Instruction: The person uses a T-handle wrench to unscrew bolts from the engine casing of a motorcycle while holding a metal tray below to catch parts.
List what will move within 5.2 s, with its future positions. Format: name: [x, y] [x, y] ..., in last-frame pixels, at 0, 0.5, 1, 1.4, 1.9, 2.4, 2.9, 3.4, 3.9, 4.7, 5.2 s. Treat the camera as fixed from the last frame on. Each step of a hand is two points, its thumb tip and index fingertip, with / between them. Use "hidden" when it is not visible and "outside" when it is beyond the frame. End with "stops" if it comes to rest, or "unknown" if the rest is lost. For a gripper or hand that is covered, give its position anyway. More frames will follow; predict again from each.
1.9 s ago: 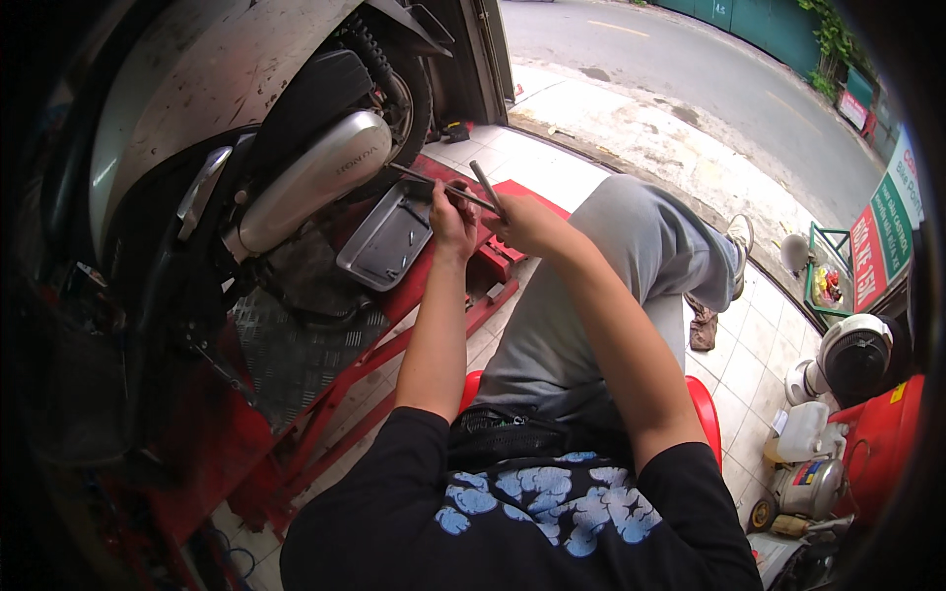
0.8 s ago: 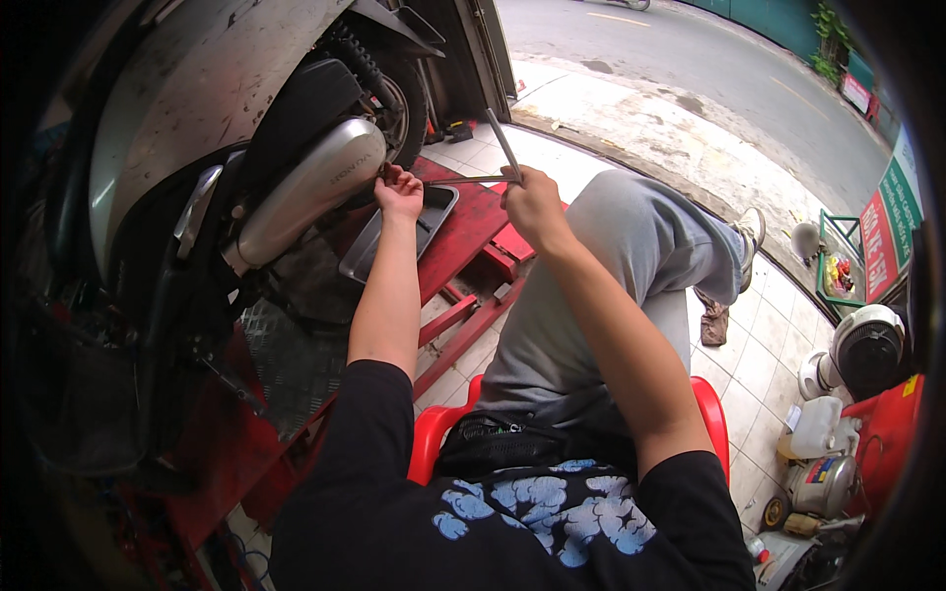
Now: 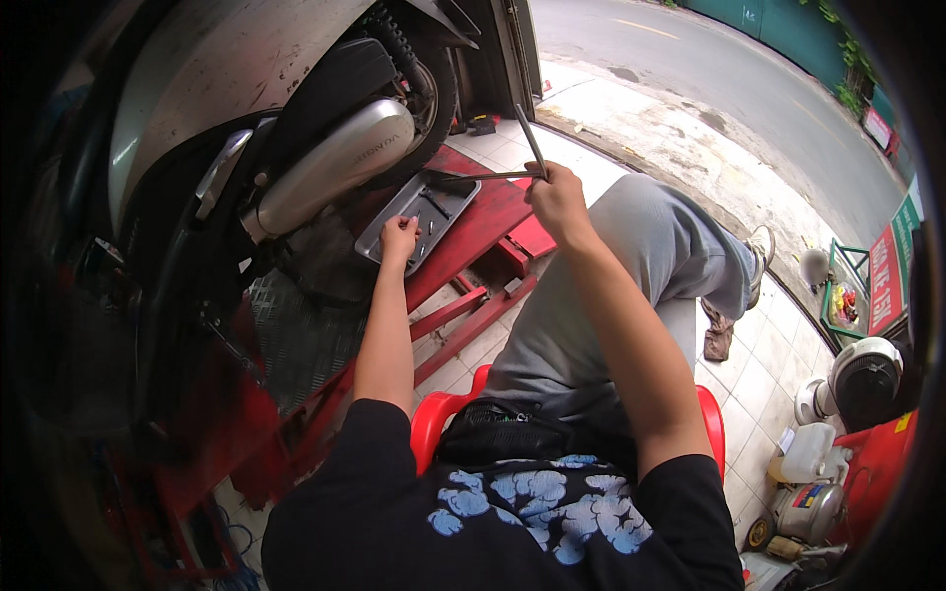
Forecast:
metal T-handle wrench: [506, 174] [506, 179] [504, 182] [506, 183] [505, 184] [501, 186] [500, 187] [499, 188] [480, 187] [466, 188] [470, 186]
left hand: [415, 216]/[414, 224] [401, 246]/[396, 237] [416, 265]/[416, 255] [395, 246]/[392, 239] [404, 238]/[398, 234] [398, 238]/[394, 234] [398, 240]/[395, 236] [407, 235]/[402, 232] [388, 237]/[385, 233] [425, 239]/[417, 234] [420, 243]/[416, 237]
right hand: [540, 178]/[529, 168] [543, 182]/[530, 171] [541, 182]/[527, 172] [544, 185]/[527, 173] [543, 186]/[529, 175] [540, 185]/[525, 175] [536, 188]/[522, 179] [539, 187]/[523, 176] [521, 186]/[504, 176] [498, 191]/[477, 183] [494, 192]/[476, 185]

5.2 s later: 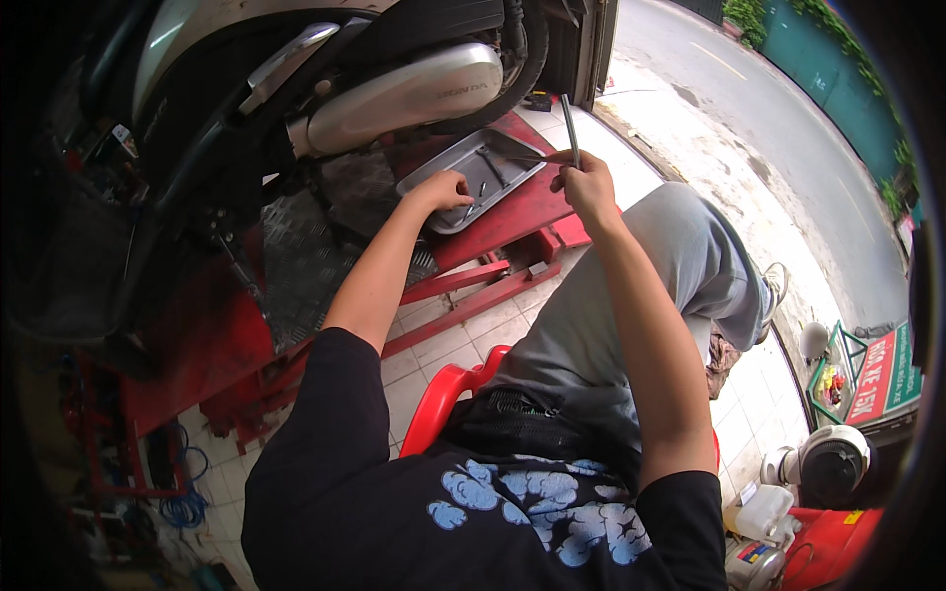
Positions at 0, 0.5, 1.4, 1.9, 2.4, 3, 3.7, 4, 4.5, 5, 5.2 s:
metal T-handle wrench: [544, 160] [544, 160] [545, 161] [551, 158] [553, 163] [551, 164] [551, 162] [559, 156] [564, 108] stops
left hand: [464, 201]/[460, 194] [473, 208]/[471, 199] [477, 192]/[474, 183] [455, 224]/[456, 215] [453, 214]/[451, 204] [453, 228]/[455, 217] [439, 205]/[435, 188] [451, 214]/[445, 193] [473, 186]/[468, 172] [499, 184]/[495, 166] [494, 188]/[489, 170]
right hand: [568, 174]/[550, 161] [562, 173]/[547, 165] [567, 177]/[548, 168] [562, 170]/[548, 165] [566, 177]/[549, 169] [570, 175]/[552, 167] [571, 176]/[554, 166] [573, 167]/[560, 157] [575, 142]/[576, 122] stops

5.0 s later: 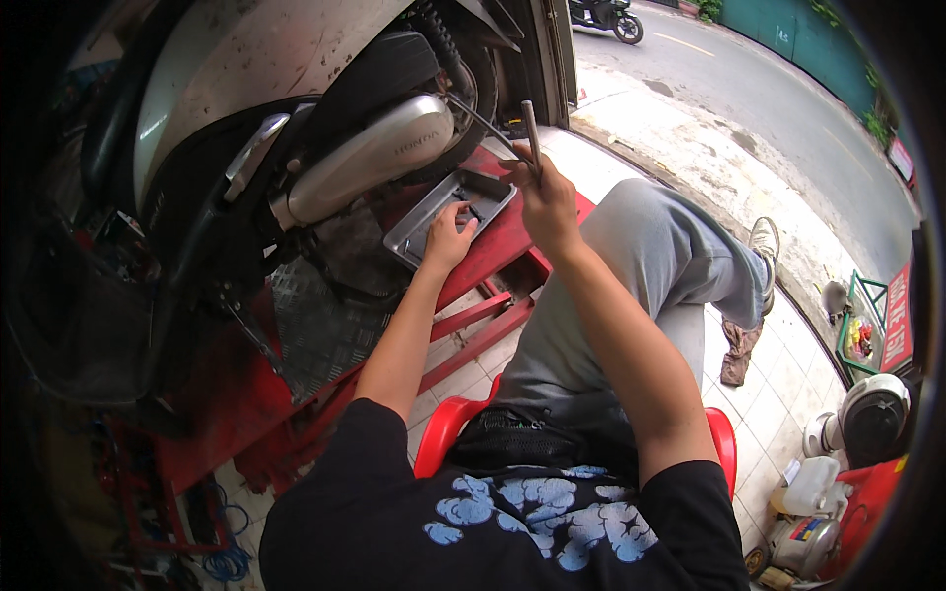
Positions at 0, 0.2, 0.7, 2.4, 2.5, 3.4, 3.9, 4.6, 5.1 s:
metal T-handle wrench: [503, 139] [505, 139] [502, 144] [528, 136] [532, 136] [508, 137] [505, 140] [505, 143] [523, 143]
left hand: [473, 220]/[467, 204] [470, 225]/[463, 209] [472, 235]/[463, 219] [504, 170]/[517, 172] [505, 172]/[516, 174] [502, 176]/[510, 179] [503, 177]/[513, 180] [515, 178]/[528, 185] [526, 178]/[538, 187]
right hand: [521, 167]/[520, 148] [524, 167]/[521, 149] [517, 162]/[514, 154] [549, 151]/[535, 147] [555, 152]/[542, 149] [531, 151]/[520, 146] [532, 151]/[517, 149] [529, 155]/[517, 150] [550, 151]/[534, 146]

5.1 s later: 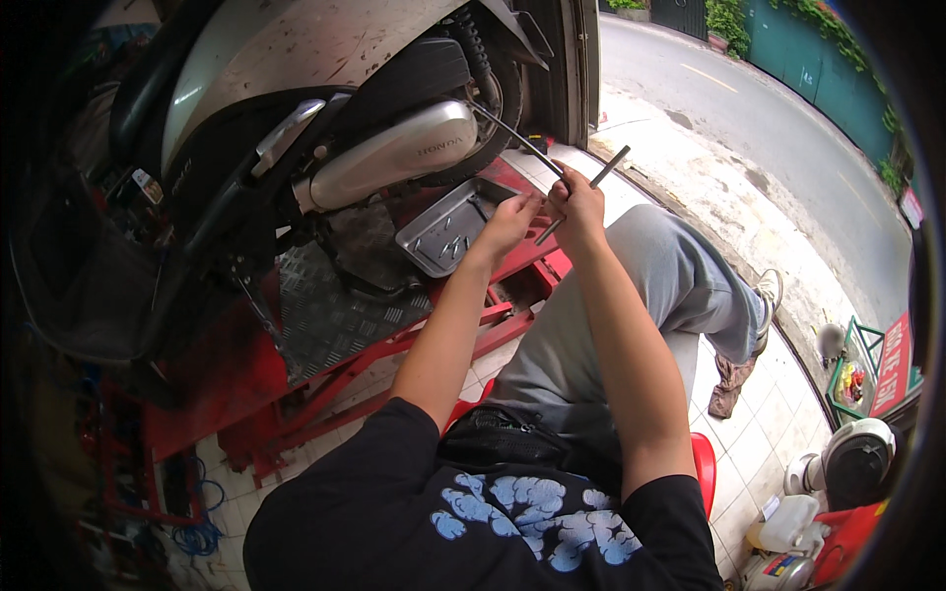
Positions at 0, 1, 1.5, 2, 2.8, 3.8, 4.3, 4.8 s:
left hand: [541, 192]/[551, 202] [534, 188]/[546, 199] [534, 188]/[547, 198] [534, 188]/[545, 199] [534, 188]/[545, 199] [559, 187]/[562, 207] [565, 189]/[571, 203] [570, 204]/[579, 199]
right hand: [567, 169]/[553, 163] [565, 170]/[552, 162] [566, 170]/[552, 163] [566, 170]/[552, 162] [561, 168]/[545, 161] [578, 151]/[569, 154] [591, 148]/[592, 149] [567, 152]/[575, 145]

